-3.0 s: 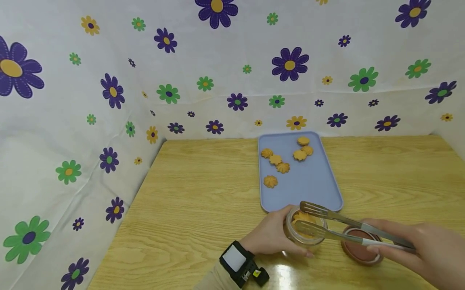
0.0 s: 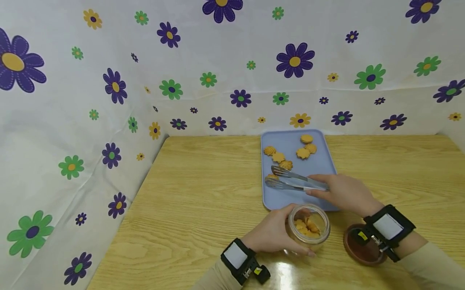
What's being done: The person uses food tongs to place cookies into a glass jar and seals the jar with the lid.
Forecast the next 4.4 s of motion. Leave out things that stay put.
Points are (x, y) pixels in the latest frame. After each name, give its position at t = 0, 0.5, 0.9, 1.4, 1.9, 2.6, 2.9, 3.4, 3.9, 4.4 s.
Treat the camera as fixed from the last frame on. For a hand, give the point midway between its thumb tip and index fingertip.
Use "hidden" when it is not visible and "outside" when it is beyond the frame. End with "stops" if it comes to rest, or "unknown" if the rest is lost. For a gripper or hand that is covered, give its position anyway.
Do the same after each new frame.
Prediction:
metal tongs with grey handles: (302, 184) (303, 185) (305, 184) (313, 177) (328, 168) (356, 180) (362, 185) (365, 210) (362, 221) (360, 225)
golden flower-shaped cookie: (272, 179) (272, 179) (275, 178) (282, 169) (291, 156) (303, 161) (307, 166) (308, 196) (307, 212) (308, 217)
right hand: (295, 182) (296, 183) (300, 183) (309, 178) (327, 171) (355, 182) (362, 186) (363, 207) (358, 216) (354, 220)

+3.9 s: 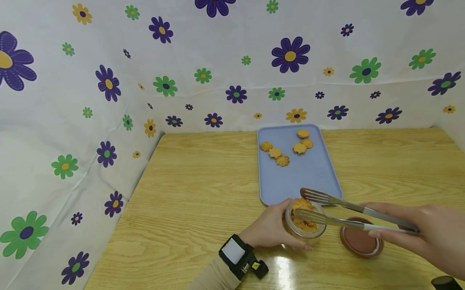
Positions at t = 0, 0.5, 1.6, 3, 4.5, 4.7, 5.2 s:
metal tongs with grey handles: (356, 216) (355, 220) (342, 170) (318, 156) (319, 151) (320, 150) (322, 154)
right hand: (353, 211) (349, 215) (339, 170) (314, 159) (316, 157) (316, 157) (320, 160)

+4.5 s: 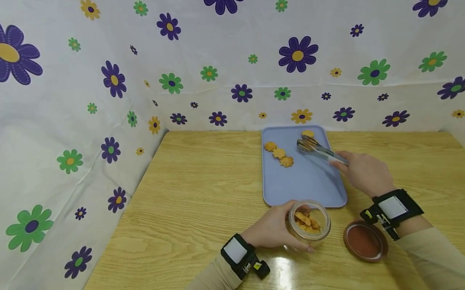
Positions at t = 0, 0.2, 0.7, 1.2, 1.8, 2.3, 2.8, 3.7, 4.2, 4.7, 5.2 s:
metal tongs with grey handles: (325, 152) (325, 152) (327, 156) (325, 154) (330, 154) (351, 169) (353, 219) (352, 225) (352, 214) (328, 165) (313, 165)
golden flower-shaped cookie: (304, 147) (305, 145) (305, 149) (308, 148) (312, 146) (315, 154) (310, 207) (309, 216) hidden hidden hidden
right hand: (321, 158) (321, 158) (325, 162) (323, 158) (327, 161) (347, 173) (350, 217) (349, 224) (348, 212) (325, 168) (308, 167)

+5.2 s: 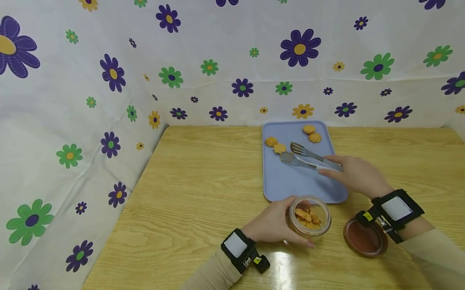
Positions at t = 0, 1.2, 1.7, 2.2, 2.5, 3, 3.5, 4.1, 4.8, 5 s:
metal tongs with grey handles: (314, 161) (314, 161) (331, 157) (357, 158) (362, 188) (362, 215) (362, 219) (362, 220) (362, 220) (359, 206)
golden flower-shaped cookie: (287, 157) (290, 156) (300, 147) (317, 145) (312, 175) (311, 206) (311, 211) (311, 212) (310, 218) (310, 218)
right hand: (309, 164) (310, 165) (328, 161) (354, 163) (360, 188) (360, 211) (359, 214) (358, 216) (358, 214) (356, 201)

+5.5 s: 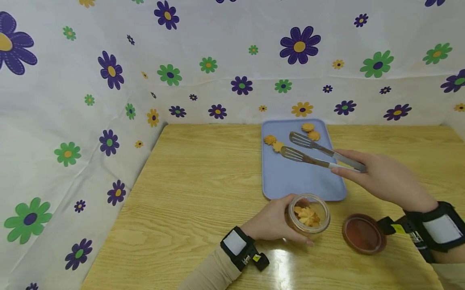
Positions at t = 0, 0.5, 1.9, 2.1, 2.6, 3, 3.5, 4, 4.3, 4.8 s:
metal tongs with grey handles: (323, 157) (306, 153) (301, 149) (301, 149) (309, 152) (323, 157) (344, 158) (368, 191) (368, 212) (361, 223)
golden flower-shaped cookie: (278, 147) (278, 147) (280, 145) (282, 142) (288, 146) (296, 146) (305, 141) (313, 170) (310, 195) (303, 212)
right hand: (322, 159) (303, 155) (298, 153) (299, 153) (307, 158) (320, 162) (342, 163) (366, 192) (365, 209) (358, 221)

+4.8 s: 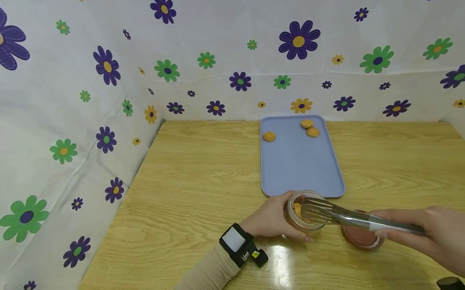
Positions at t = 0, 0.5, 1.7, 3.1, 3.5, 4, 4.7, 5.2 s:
metal tongs with grey handles: (360, 220) (359, 220) (336, 162) (289, 138) (293, 138) (314, 138) (368, 146) (363, 204)
golden flower-shaped cookie: (269, 137) (269, 137) (269, 137) (267, 134) (272, 135) (288, 133) (318, 132) (311, 191)
right hand: (356, 217) (356, 216) (334, 164) (285, 141) (289, 141) (311, 143) (365, 149) (362, 198)

